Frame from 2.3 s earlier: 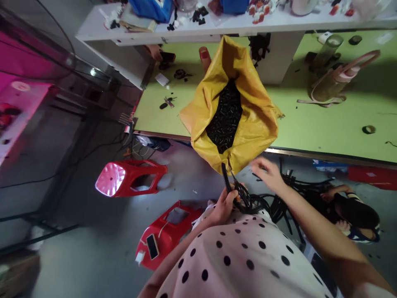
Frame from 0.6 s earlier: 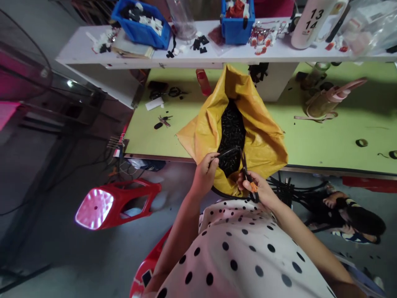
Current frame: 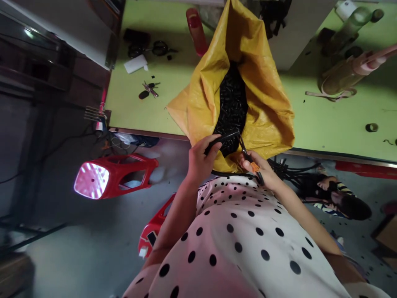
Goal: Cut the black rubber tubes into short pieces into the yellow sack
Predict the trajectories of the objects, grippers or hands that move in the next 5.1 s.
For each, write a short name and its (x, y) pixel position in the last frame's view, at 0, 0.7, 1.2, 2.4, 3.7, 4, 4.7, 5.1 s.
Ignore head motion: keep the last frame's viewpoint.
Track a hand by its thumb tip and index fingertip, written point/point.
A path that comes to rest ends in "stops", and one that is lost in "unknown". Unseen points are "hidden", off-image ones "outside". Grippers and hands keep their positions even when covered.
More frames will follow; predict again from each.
scissors with black and orange handles: (248, 157) (245, 153) (241, 153) (237, 155) (247, 146) (242, 157) (240, 158) (253, 138)
bunch of long black rubber tubes: (218, 140) (217, 139) (216, 138) (215, 138) hidden (220, 136) (218, 140) (229, 144)
right hand: (242, 161)/(241, 161) (236, 157)/(241, 160) (231, 154)/(242, 164) (228, 159)/(237, 161) (235, 146)/(243, 153) (230, 161)/(240, 163) (228, 159)/(244, 166) (237, 139)/(242, 147)

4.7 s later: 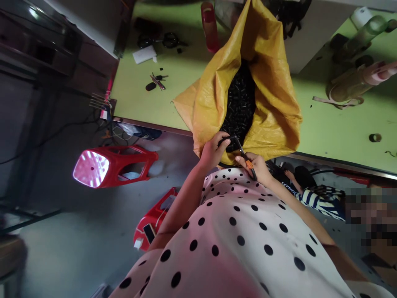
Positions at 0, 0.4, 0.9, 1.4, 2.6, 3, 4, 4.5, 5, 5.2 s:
scissors with black and orange handles: (245, 158) (261, 139) (273, 127) (249, 159) (247, 153) (257, 148) (246, 156) (260, 141) (248, 157) (249, 156)
bunch of long black rubber tubes: (225, 139) (235, 144) (238, 140) hidden (229, 144) (227, 133) (225, 139) stops
left hand: (228, 140)/(230, 139) (238, 149)/(240, 144) (239, 146)/(238, 147) unknown
right hand: (233, 158)/(248, 166) (245, 139)/(248, 147) (253, 132)/(261, 133) (238, 159)/(244, 162) (236, 153)/(245, 162) (246, 148)/(253, 153) (235, 155)/(249, 165) (247, 140)/(255, 148) (236, 157)/(248, 163) (237, 156)/(248, 163)

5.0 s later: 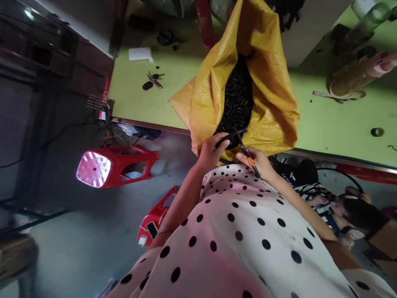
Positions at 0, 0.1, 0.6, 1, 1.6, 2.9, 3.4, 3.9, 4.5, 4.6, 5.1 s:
scissors with black and orange handles: (246, 154) (247, 153) (246, 154) (248, 148) (248, 152) (252, 146) (246, 154) (249, 146) (245, 153) (245, 151) (247, 149)
right hand: (234, 155)/(246, 161) (234, 154)/(247, 161) (234, 154)/(249, 163) (234, 150)/(244, 158) (236, 155)/(249, 159) (240, 147)/(254, 153) (235, 154)/(249, 162) (236, 146)/(245, 156) (233, 155)/(246, 159) (233, 154)/(246, 159) (234, 151)/(246, 158)

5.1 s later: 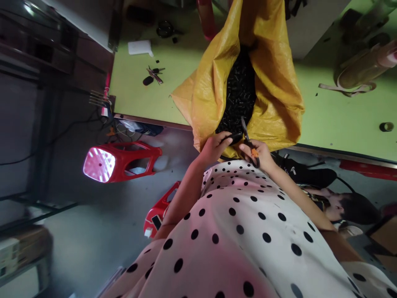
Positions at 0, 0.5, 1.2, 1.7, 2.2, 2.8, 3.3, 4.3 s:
scissors with black and orange handles: (249, 144) (249, 147) (249, 145) (250, 146) (245, 152) (261, 134) (247, 150) (244, 146)
bunch of long black rubber tubes: (231, 137) (225, 129) (232, 138) (225, 127) (226, 136) (238, 144) (233, 139) (226, 131)
left hand: (233, 139)/(235, 139) (228, 132)/(230, 131) (235, 141)/(237, 140) (226, 131)/(227, 132) (229, 137)/(231, 139) (241, 146)/(242, 144) unknown
right hand: (236, 146)/(248, 154) (236, 151)/(250, 154) (235, 147)/(248, 154) (237, 150)/(252, 153) (233, 152)/(248, 159) (243, 134)/(252, 145) (234, 152)/(247, 155) (233, 147)/(249, 155)

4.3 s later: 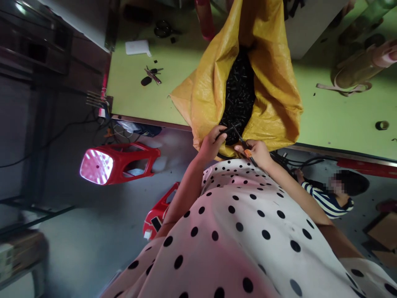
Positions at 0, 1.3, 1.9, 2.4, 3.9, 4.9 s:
scissors with black and orange handles: (244, 146) (256, 156) (255, 156) (247, 153) (244, 147) (249, 144)
right hand: (233, 147)/(249, 154) (241, 165)/(248, 160) (249, 168)/(246, 161) (239, 162)/(245, 156) (234, 147)/(248, 156) (237, 146)/(254, 152)

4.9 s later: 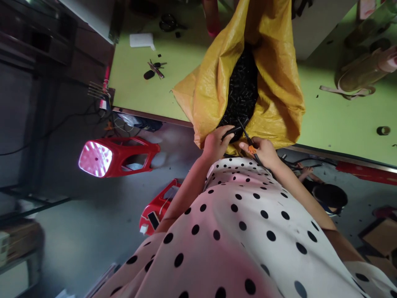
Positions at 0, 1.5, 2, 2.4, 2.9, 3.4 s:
scissors with black and orange handles: (249, 142) (255, 146) (251, 147) (247, 146) (243, 148) hidden
left hand: (231, 134)/(235, 129) (226, 128)/(225, 126) (230, 130)/(228, 128) (233, 134)/(235, 131) (229, 132)/(229, 128) (231, 134)/(231, 130)
right hand: (237, 144)/(254, 151) (239, 150)/(250, 148) (238, 149)/(247, 150) (234, 144)/(243, 151) (232, 146)/(246, 154) unknown

